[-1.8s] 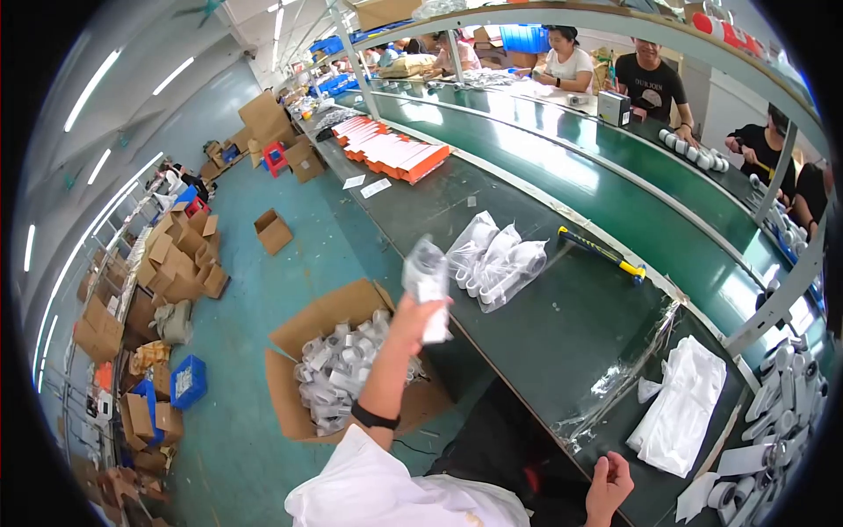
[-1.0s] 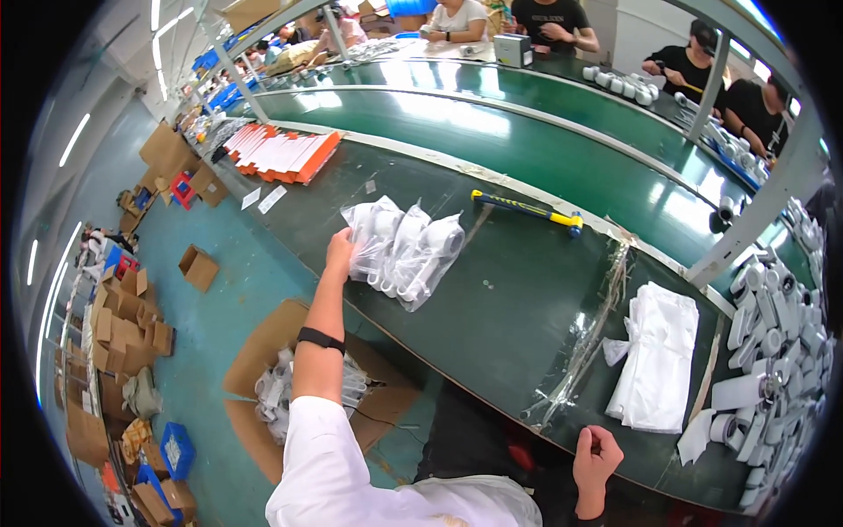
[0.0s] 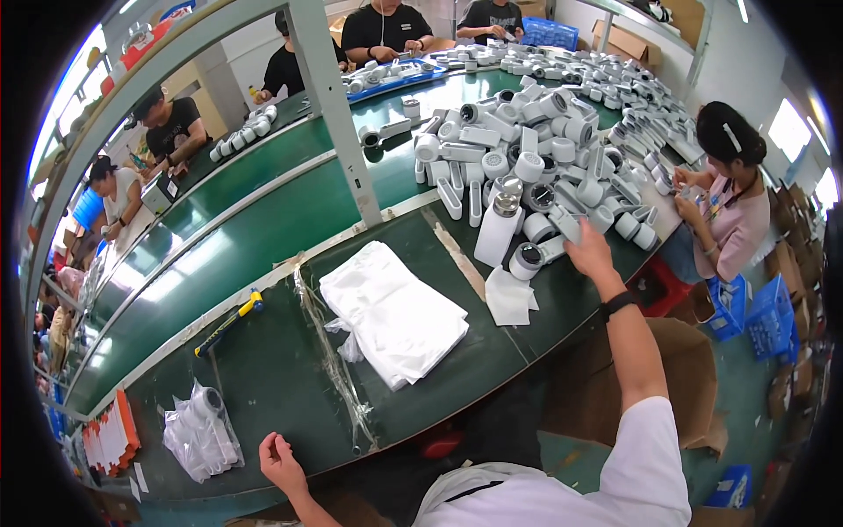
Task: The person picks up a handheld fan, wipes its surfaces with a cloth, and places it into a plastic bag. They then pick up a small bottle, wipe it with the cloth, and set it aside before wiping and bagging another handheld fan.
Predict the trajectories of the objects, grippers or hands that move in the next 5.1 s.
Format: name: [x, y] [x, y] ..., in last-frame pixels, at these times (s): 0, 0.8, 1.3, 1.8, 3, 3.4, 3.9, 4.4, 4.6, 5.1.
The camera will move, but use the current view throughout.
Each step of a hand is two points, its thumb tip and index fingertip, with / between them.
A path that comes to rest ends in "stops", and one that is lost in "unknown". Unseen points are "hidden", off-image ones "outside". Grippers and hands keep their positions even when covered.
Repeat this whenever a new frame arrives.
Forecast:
white handheld fan: [560, 216] [427, 388] [389, 418] [395, 412] [367, 433] [374, 430] [378, 426] [378, 423] [374, 433] [381, 428]
white wiping cloth: [508, 298] [508, 298] [508, 298] [507, 290] [504, 194] [504, 190] [488, 219] [372, 390] [371, 400] [412, 365]
left hand: [277, 437]/[276, 433] [414, 425]/[384, 368] [428, 417]/[395, 386] [433, 411]/[373, 379] [394, 435]/[344, 403] [402, 436]/[352, 403] [410, 430]/[355, 398] [418, 424]/[361, 396] [413, 425]/[358, 394] [418, 433]/[362, 396]
right hand: [570, 242]/[583, 219] [451, 430]/[455, 392] [438, 445]/[427, 421] [510, 309]/[518, 293] [522, 212]/[501, 197] [526, 211]/[504, 197] [517, 237]/[493, 221] [410, 405]/[379, 394] [418, 419]/[383, 412] [430, 367]/[404, 352]

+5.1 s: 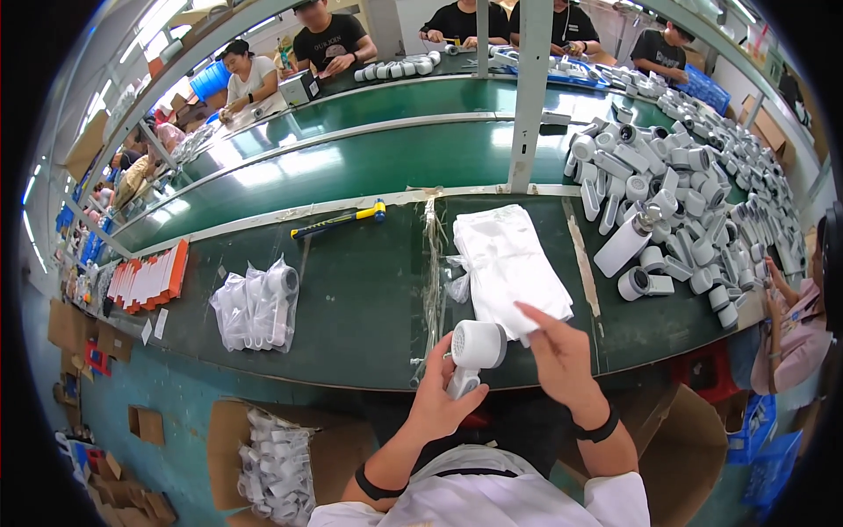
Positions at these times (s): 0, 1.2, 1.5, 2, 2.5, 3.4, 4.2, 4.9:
white handheld fan: [470, 364] [418, 356] stops
white wiping cloth: [522, 320] [650, 217] [649, 218] [650, 217] [650, 216] [648, 214] [648, 213] [647, 245]
left hand: [482, 389]/[451, 332] [426, 371]/[413, 338] stops
right hand: [534, 329]/[520, 306] [647, 230]/[643, 212] [652, 233]/[643, 218] [653, 233]/[644, 220] [659, 235]/[645, 220] [658, 234]/[643, 217] [656, 233]/[644, 218] [659, 245]/[654, 232]

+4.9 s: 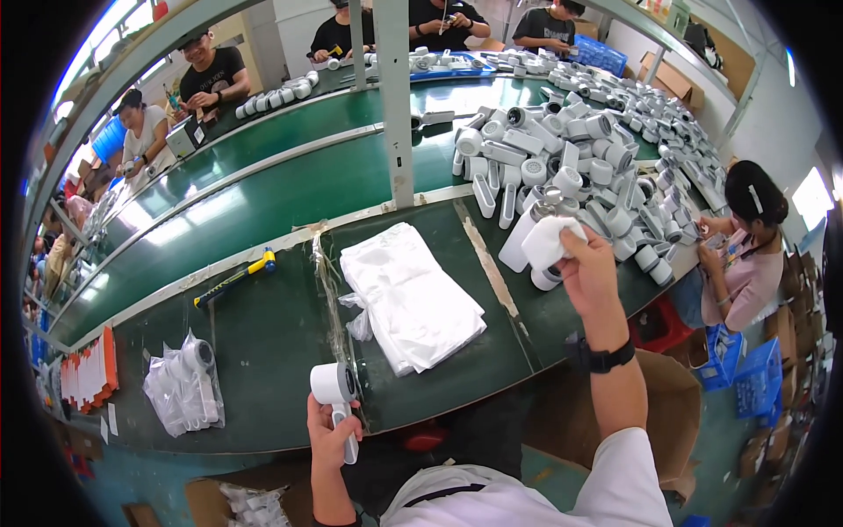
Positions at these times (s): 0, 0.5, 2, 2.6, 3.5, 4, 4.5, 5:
white handheld fan: [339, 406] [323, 370] stops
white wiping cloth: [549, 240] [578, 251] [613, 383] [617, 389] [613, 377] [607, 370] [611, 369] [618, 364]
white bottle with metal cap: [522, 238] [522, 238] [590, 347] [605, 358] [615, 348] [624, 339] [630, 335] [624, 331]
left hand: [354, 416]/[333, 387] [338, 387]/[296, 354] [579, 364]/[610, 340] [596, 369]/[625, 353] [608, 357]/[636, 345] [617, 350]/[645, 339] [625, 347]/[651, 336] [617, 342]/[647, 327]
right hand: [566, 231]/[558, 219] [595, 241]/[587, 231] [625, 383]/[620, 373] [626, 385]/[622, 377] [622, 373]/[620, 365] [618, 362]/[618, 351] [620, 360]/[621, 349] [631, 359]/[629, 350]

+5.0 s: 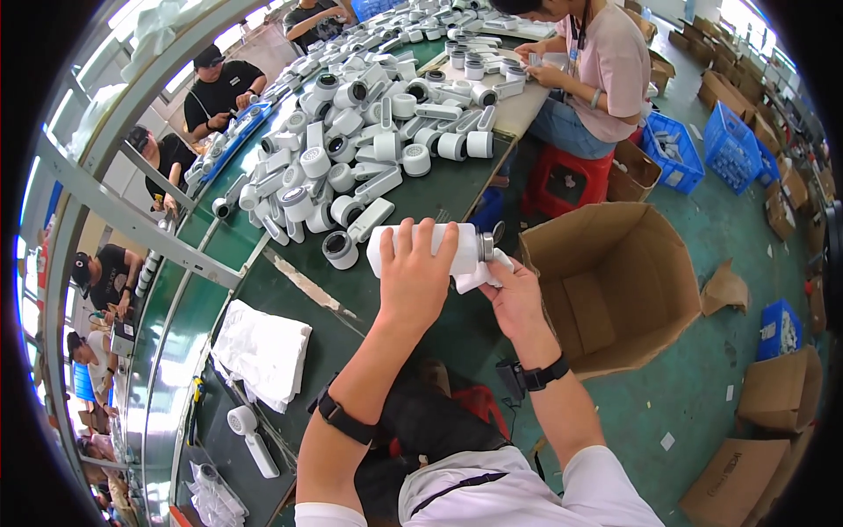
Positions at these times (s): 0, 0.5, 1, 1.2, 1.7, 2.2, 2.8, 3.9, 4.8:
white handheld fan: [252, 439] [252, 439] [252, 439] [252, 439] [252, 439] [252, 439] [320, 407] [355, 390] [344, 388]
white wiping cloth: [483, 273] [510, 263] [506, 261] [497, 265] [476, 276] [455, 289] [318, 373] [349, 359] [341, 354]
white bottle with metal cap: [425, 250] [355, 244] [288, 252] stops
left hand: [438, 262]/[452, 225] [370, 260]/[342, 228] [303, 255]/[279, 242] [300, 255]/[275, 248] [289, 270]/[251, 264] [282, 448]/[250, 444] [347, 419]/[307, 373] [381, 406]/[347, 354] [378, 404]/[327, 359]
right hand: [494, 258]/[487, 251] [515, 246]/[507, 243] [513, 250]/[504, 245] [504, 256]/[496, 247] [484, 278]/[476, 259] [469, 269]/[450, 265] [337, 377]/[317, 371] [365, 363]/[334, 348] [354, 373]/[337, 355]

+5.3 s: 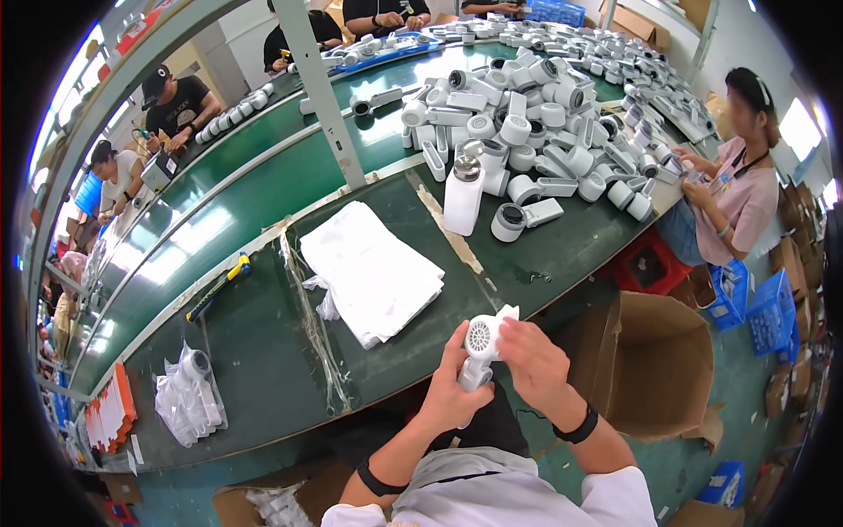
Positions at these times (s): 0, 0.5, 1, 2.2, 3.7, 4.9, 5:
white wiping cloth: [506, 320] [499, 321] [503, 327] [500, 330] [503, 337] stops
left hand: [488, 385]/[461, 322] [485, 389]/[462, 325] [493, 391]/[476, 327] [478, 384]/[477, 330] [481, 391]/[467, 334] stops
right hand: [507, 351]/[501, 343] [500, 354]/[494, 345] [504, 350]/[504, 335] [504, 374]/[496, 366] [503, 360]/[508, 337] [499, 367]/[501, 349] [499, 366]/[503, 346]

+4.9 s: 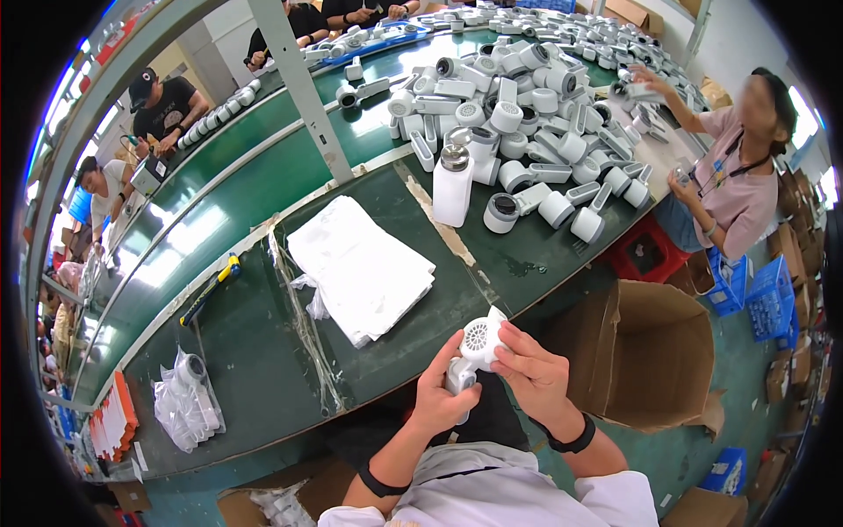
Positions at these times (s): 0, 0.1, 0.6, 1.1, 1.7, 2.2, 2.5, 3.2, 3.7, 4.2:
white handheld fan: [468, 364] [470, 360] [473, 354] [473, 355] [463, 350] [447, 349] [431, 361] [421, 349] [420, 369] [457, 352]
white wiping cloth: [495, 332] [496, 333] [479, 325] [473, 327] [484, 322] [511, 313] [496, 261] [451, 249] stops
left hand: [478, 387]/[460, 331] [477, 384]/[459, 329] [484, 376]/[452, 323] [479, 372]/[451, 327] [470, 371]/[437, 322] [454, 371]/[419, 320] [421, 368]/[427, 328] [416, 363]/[414, 325] [365, 384]/[387, 312] [389, 378]/[400, 295]
right hand: [493, 364]/[495, 346] [494, 363]/[497, 343] [489, 365]/[477, 358] [500, 363]/[482, 357] [502, 347]/[487, 339] [524, 318]/[521, 305] [507, 258]/[507, 240] [448, 387]/[449, 364] [448, 405]/[448, 363] [480, 411]/[467, 375]

